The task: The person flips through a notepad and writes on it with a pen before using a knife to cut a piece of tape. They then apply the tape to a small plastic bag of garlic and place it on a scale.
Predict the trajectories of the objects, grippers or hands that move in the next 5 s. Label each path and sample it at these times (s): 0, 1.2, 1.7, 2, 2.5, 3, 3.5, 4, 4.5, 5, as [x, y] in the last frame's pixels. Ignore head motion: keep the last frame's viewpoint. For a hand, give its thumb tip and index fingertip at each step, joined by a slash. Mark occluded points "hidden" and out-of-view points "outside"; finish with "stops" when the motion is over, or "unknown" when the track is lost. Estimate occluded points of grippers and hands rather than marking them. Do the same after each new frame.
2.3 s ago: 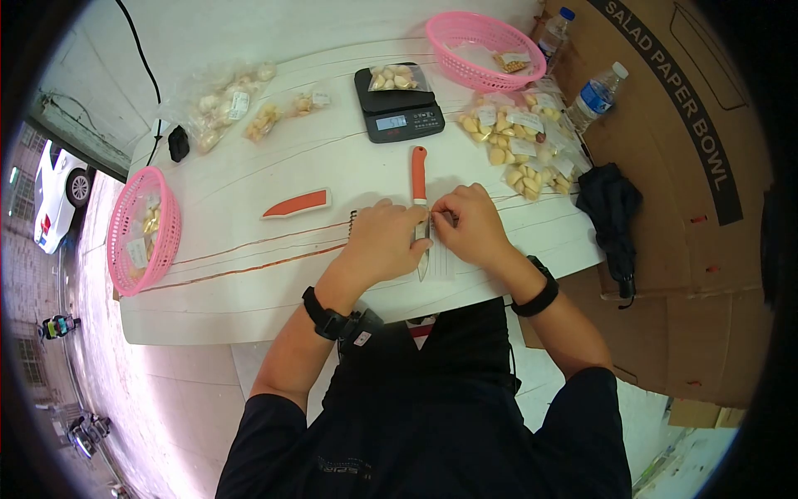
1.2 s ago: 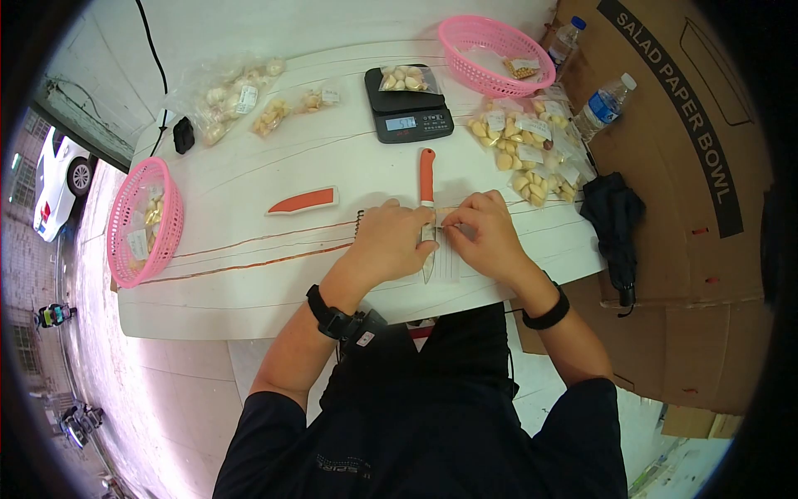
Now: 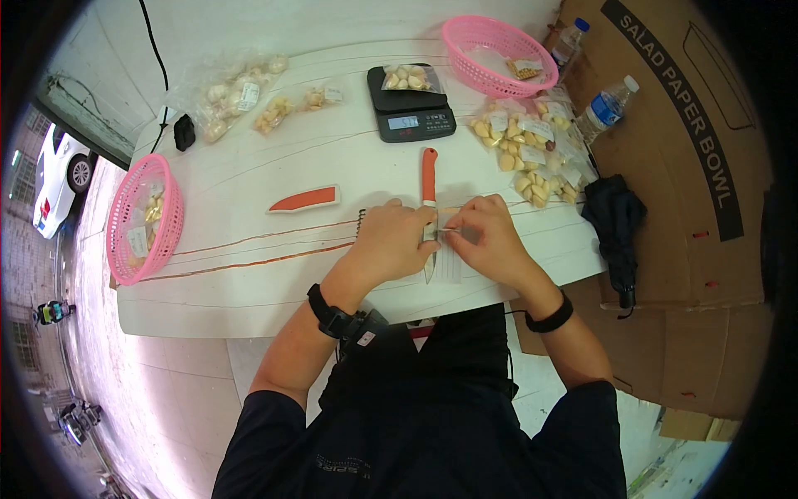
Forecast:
orange-handled knife: [429, 207] [429, 207] [429, 207] [430, 208] [437, 200] [476, 224] [471, 247] stops
left hand: [431, 248]/[430, 221] [432, 247]/[430, 221] [432, 247]/[430, 221] [432, 248]/[432, 222] [430, 240]/[431, 212] [411, 196]/[405, 184] [432, 243]/[421, 197] stops
right hand: [454, 237]/[451, 227] [454, 228]/[457, 222] [456, 218]/[453, 210] [440, 199]/[422, 182] [451, 192]/[446, 180] [499, 233]/[501, 219] [492, 259]/[496, 248] stops

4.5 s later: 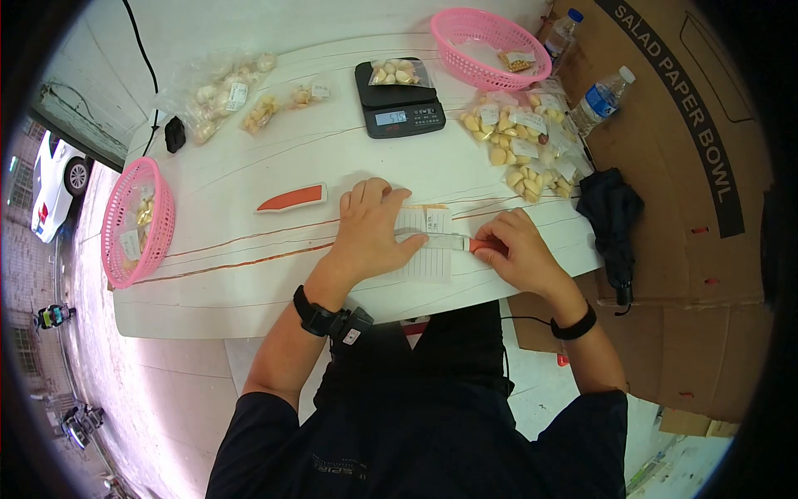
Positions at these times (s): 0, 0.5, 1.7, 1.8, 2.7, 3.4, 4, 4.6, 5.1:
small white paper label: [436, 221] [436, 221] [435, 219] [435, 219] [455, 217] [480, 221] [493, 210] stops
left hand: [419, 240]/[407, 196] [419, 238]/[406, 193] [418, 236]/[405, 189] [418, 237]/[405, 190] [417, 236]/[404, 190] [418, 236]/[406, 190] [408, 181]/[396, 140] [418, 87]/[398, 52] [410, 87]/[393, 54]
right hand: [481, 252]/[485, 242] [482, 252]/[485, 242] [440, 223]/[436, 217] [442, 221]/[438, 214] [468, 226]/[466, 220] [485, 209]/[484, 206] [496, 197]/[496, 197] [496, 202]/[496, 202] [496, 203]/[496, 204]

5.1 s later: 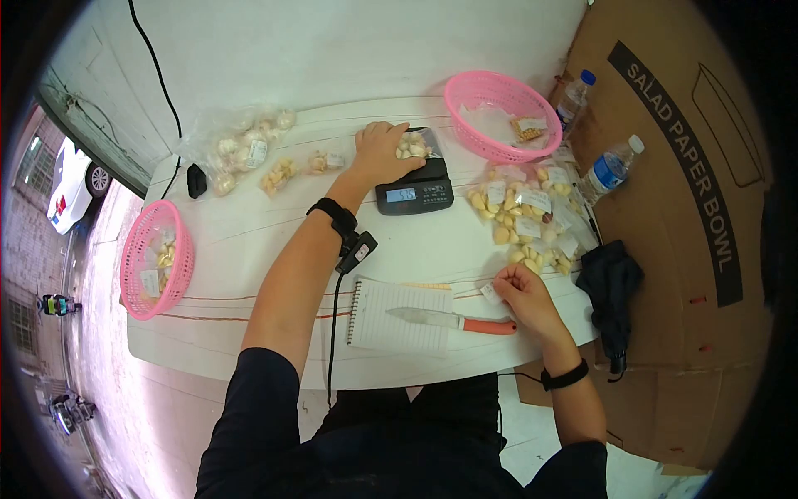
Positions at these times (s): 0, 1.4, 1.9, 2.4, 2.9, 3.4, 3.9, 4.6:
small plastic bag of garlic: [415, 146] [402, 257] [391, 163] [419, 144] stops
left hand: [421, 162]/[407, 126] [402, 276]/[404, 230] [398, 187]/[383, 154] [426, 159]/[409, 125] [393, 159]/[381, 131] [376, 182]/[363, 157] [404, 159]/[379, 127] [417, 163]/[397, 129]

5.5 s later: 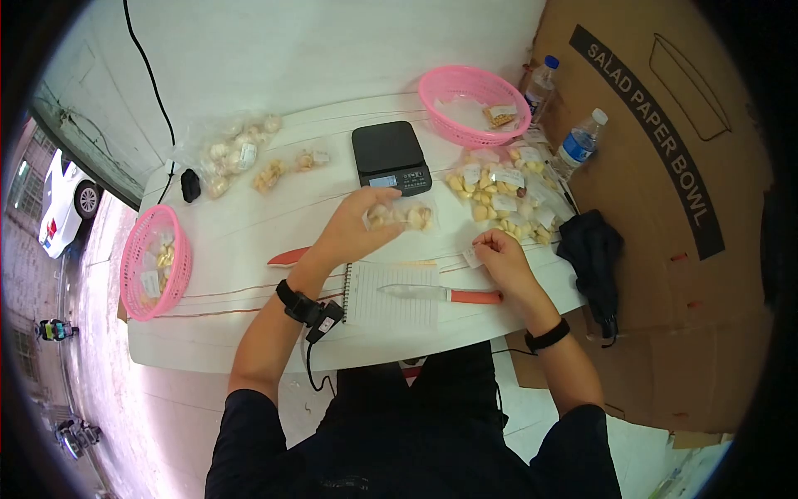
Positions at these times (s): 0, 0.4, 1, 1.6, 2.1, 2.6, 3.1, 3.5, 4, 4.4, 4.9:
orange-handled knife: [444, 294] [444, 294] [444, 294] [444, 294] [444, 294] [444, 294] [444, 294] [445, 290] [438, 265] stops
orange knife sheath: [292, 257] [292, 257] [292, 257] [292, 257] [292, 257] [292, 257] [292, 257] [292, 257] [307, 247] [333, 248] [334, 249]
small plastic bag of garlic: [401, 217] [405, 239] [419, 240] [403, 228] [387, 231] [370, 223] [371, 217] [369, 220] stops
small white paper label: [473, 257] [456, 256] [446, 245] [427, 226] [399, 226] [374, 223] [375, 216] [374, 212] hidden hidden hidden
left hand: [397, 230]/[395, 196] [396, 255]/[399, 218] [424, 264]/[425, 213] [414, 248]/[407, 198] [406, 247]/[387, 189] [396, 234]/[361, 187] [388, 228]/[354, 183] [383, 226]/[356, 182] [310, 262]/[310, 240] [342, 263]/[345, 239] [342, 263]/[346, 239]
right hand: [475, 247]/[472, 244] [459, 246]/[456, 244] [449, 235]/[450, 233] [434, 215]/[437, 215] [406, 215]/[410, 214] [389, 222]/[394, 214] [437, 267]/[438, 252] [462, 302]/[463, 289] [457, 279]/[459, 268] stops

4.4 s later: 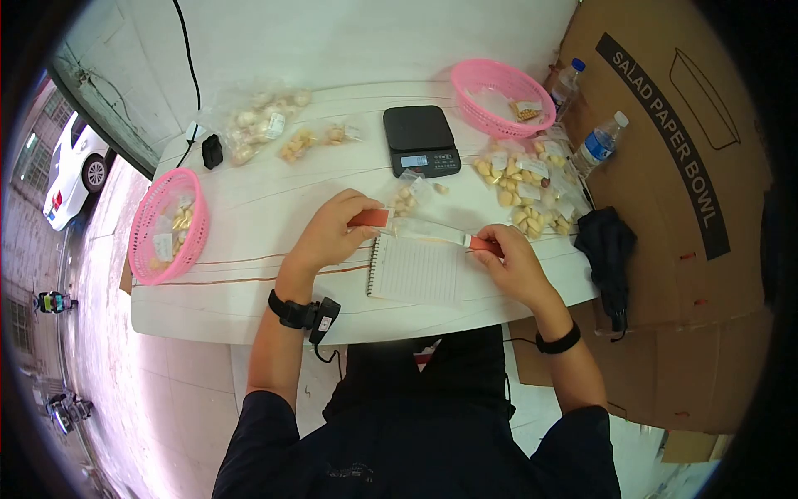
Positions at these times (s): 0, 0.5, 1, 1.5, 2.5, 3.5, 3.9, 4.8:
orange-handled knife: [464, 240] [466, 240] [463, 240] [435, 235] [239, 191] stops
orange knife sheath: [364, 218] [367, 219] [386, 227] [413, 231] [223, 217] stops
spiral notepad: [413, 268] [413, 268] [413, 268] [413, 268] [413, 268] [422, 272] [431, 276] [425, 235]
left hand: [375, 232]/[380, 209] [374, 233]/[380, 209] [392, 244]/[397, 218] [412, 244]/[416, 222] [264, 188]/[251, 173] [402, 256]/[394, 251] [388, 269]/[373, 264] [402, 217]/[399, 196]
right hand: [478, 254]/[482, 239] [482, 254]/[485, 241] [482, 253]/[485, 239] [460, 250]/[460, 225] [475, 241]/[473, 229] [470, 225]/[459, 225] [457, 274]/[466, 256] [463, 259]/[448, 253]

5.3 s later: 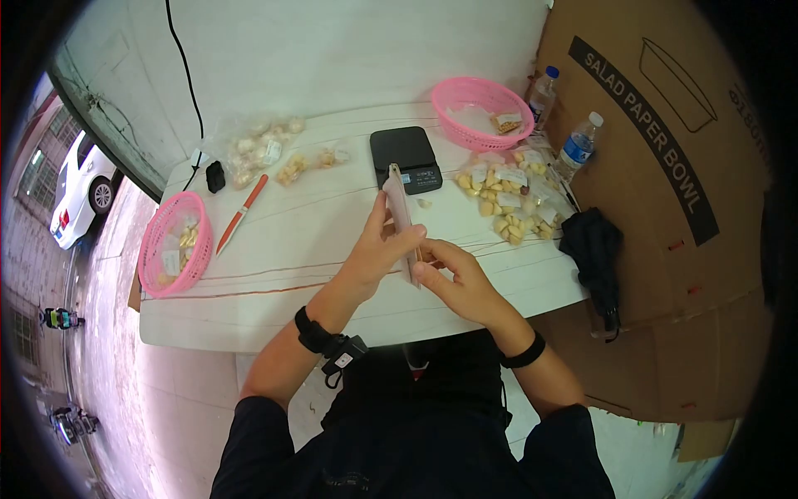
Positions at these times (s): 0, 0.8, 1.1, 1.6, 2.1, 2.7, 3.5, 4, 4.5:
spiral notepad: [403, 226] [471, 219] [407, 249] [520, 139] [485, 74] [472, 114] stops
single garlic clove: [425, 203] [425, 203] [425, 203] [425, 203] [425, 203] [425, 203] [425, 211] [413, 210] [405, 212]
left hand: [422, 225]/[386, 193] [423, 289]/[415, 206] [432, 294]/[446, 248] [380, 209]/[366, 184] [371, 206]/[364, 193] [383, 212]/[371, 193] [380, 238]/[377, 201] [393, 236]/[380, 193] [394, 237]/[383, 194]
right hand: [414, 269]/[410, 255] [493, 200]/[481, 203] [439, 248]/[435, 243] [535, 158]/[532, 156] [504, 82]/[501, 67] [488, 99]/[496, 92] [424, 216]/[434, 211] [412, 213]/[416, 211] [405, 210]/[405, 217]

